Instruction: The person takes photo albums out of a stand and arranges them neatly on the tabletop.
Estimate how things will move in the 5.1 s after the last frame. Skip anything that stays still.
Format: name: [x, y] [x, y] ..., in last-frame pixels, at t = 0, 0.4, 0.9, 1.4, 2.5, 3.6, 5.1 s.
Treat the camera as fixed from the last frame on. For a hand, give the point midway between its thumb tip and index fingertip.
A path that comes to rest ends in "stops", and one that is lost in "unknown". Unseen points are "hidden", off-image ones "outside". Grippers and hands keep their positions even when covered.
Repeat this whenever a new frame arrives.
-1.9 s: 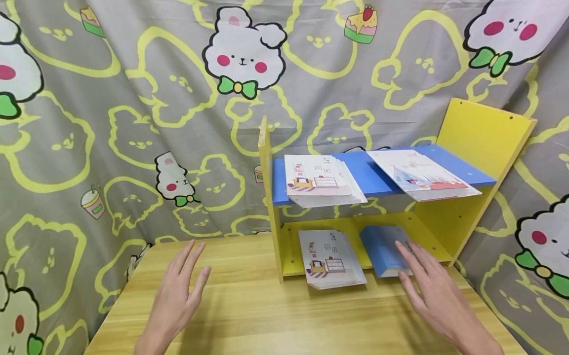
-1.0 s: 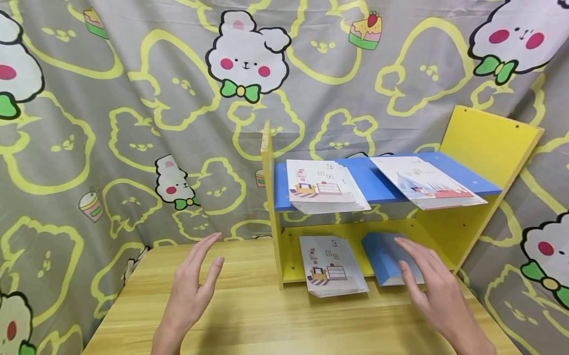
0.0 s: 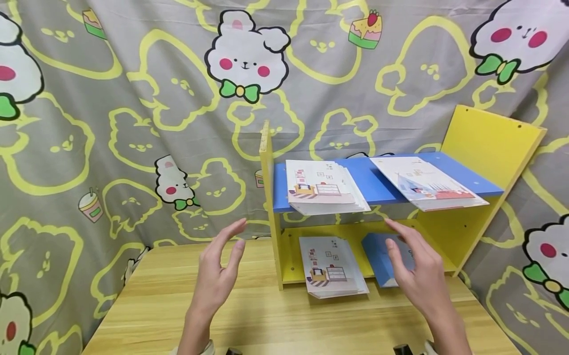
left hand: [243, 232] [257, 227] [272, 218] [278, 208] [287, 199] [293, 190] [290, 205]
right hand: [390, 233] [382, 226] [377, 218] [368, 211] [364, 203] [360, 194] [355, 209]

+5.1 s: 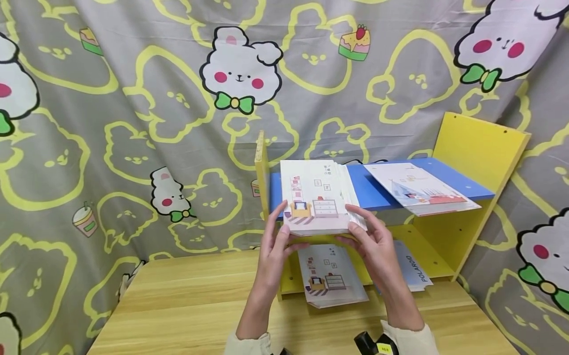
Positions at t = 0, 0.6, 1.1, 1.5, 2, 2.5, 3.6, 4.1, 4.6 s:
white photo album with living room illustration: [317, 195] [319, 202] [317, 212] [317, 215] [313, 217] [312, 219] [308, 218] [305, 220] [302, 223]
left hand: [285, 213] [288, 227] [284, 241] [284, 246] [282, 252] [281, 250] [275, 255] [270, 255] [268, 256]
right hand: [350, 215] [352, 226] [348, 240] [345, 243] stops

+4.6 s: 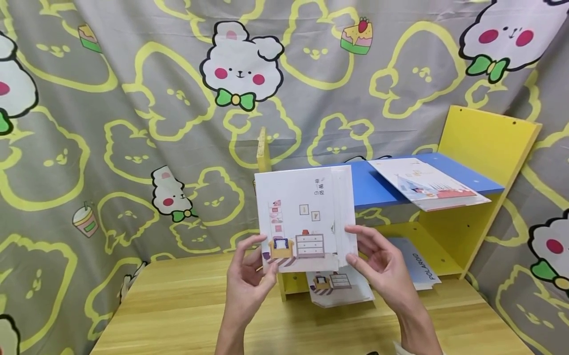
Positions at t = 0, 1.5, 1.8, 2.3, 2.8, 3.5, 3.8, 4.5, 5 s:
white photo album with living room illustration: [306, 219] [281, 223] [275, 223] [265, 222] [256, 221] [243, 221] [235, 221] [226, 223] [220, 222]
left hand: [271, 253] [245, 259] [238, 257] [229, 257] [219, 256] [206, 255] [198, 255] [189, 256] [182, 255]
right hand: [350, 245] [328, 248] [320, 246] [311, 244] [303, 244] [290, 243] [282, 245] [272, 247] [265, 247]

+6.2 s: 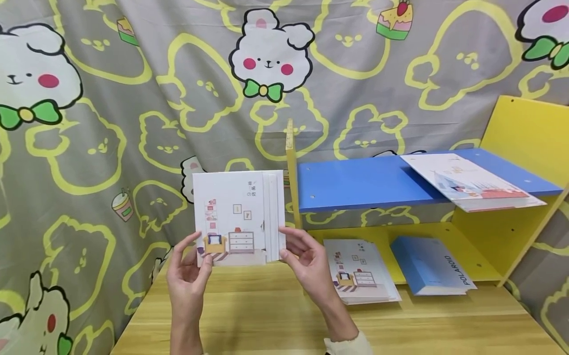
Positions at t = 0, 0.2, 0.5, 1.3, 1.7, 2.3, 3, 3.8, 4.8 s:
white photo album with living room illustration: [240, 218] [239, 219] [235, 219] [226, 221] [225, 221] [222, 223] [220, 226] [223, 227] [222, 230]
left hand: [203, 247] [204, 248] [200, 247] [191, 249] [190, 250] stops
right hand: [280, 243] [280, 243] [275, 243] [266, 245] [265, 247] [260, 248] [257, 251] stops

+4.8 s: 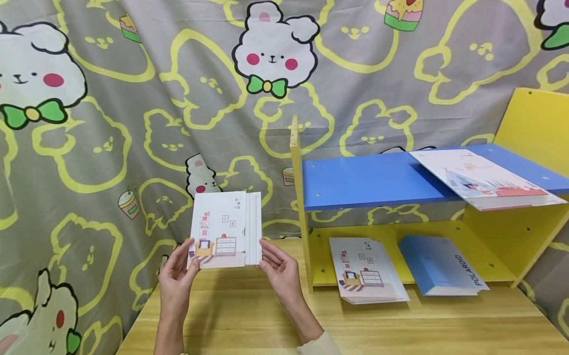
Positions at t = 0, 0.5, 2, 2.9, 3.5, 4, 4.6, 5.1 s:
white photo album with living room illustration: [226, 229] [227, 230] [228, 237] [229, 242] [231, 246] [233, 250] [233, 254] [233, 255]
left hand: [193, 252] [195, 254] [197, 257] [198, 260] [201, 262] [203, 265] stops
right hand: [260, 253] [260, 254] [257, 262] [257, 266] [259, 268] [260, 271] [259, 275] [256, 278]

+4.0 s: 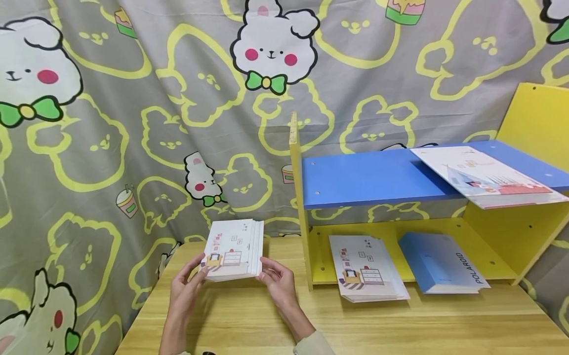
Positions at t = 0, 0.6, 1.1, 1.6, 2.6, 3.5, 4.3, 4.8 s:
white photo album with living room illustration: [233, 248] [233, 252] [232, 254] [232, 256] [230, 261] [228, 265] stops
left hand: [203, 264] [203, 265] [202, 268] [202, 270] [201, 273] [201, 275] [198, 281] [196, 281]
right hand: [259, 269] [259, 274] [256, 276] [254, 279] [253, 283] [250, 284] stops

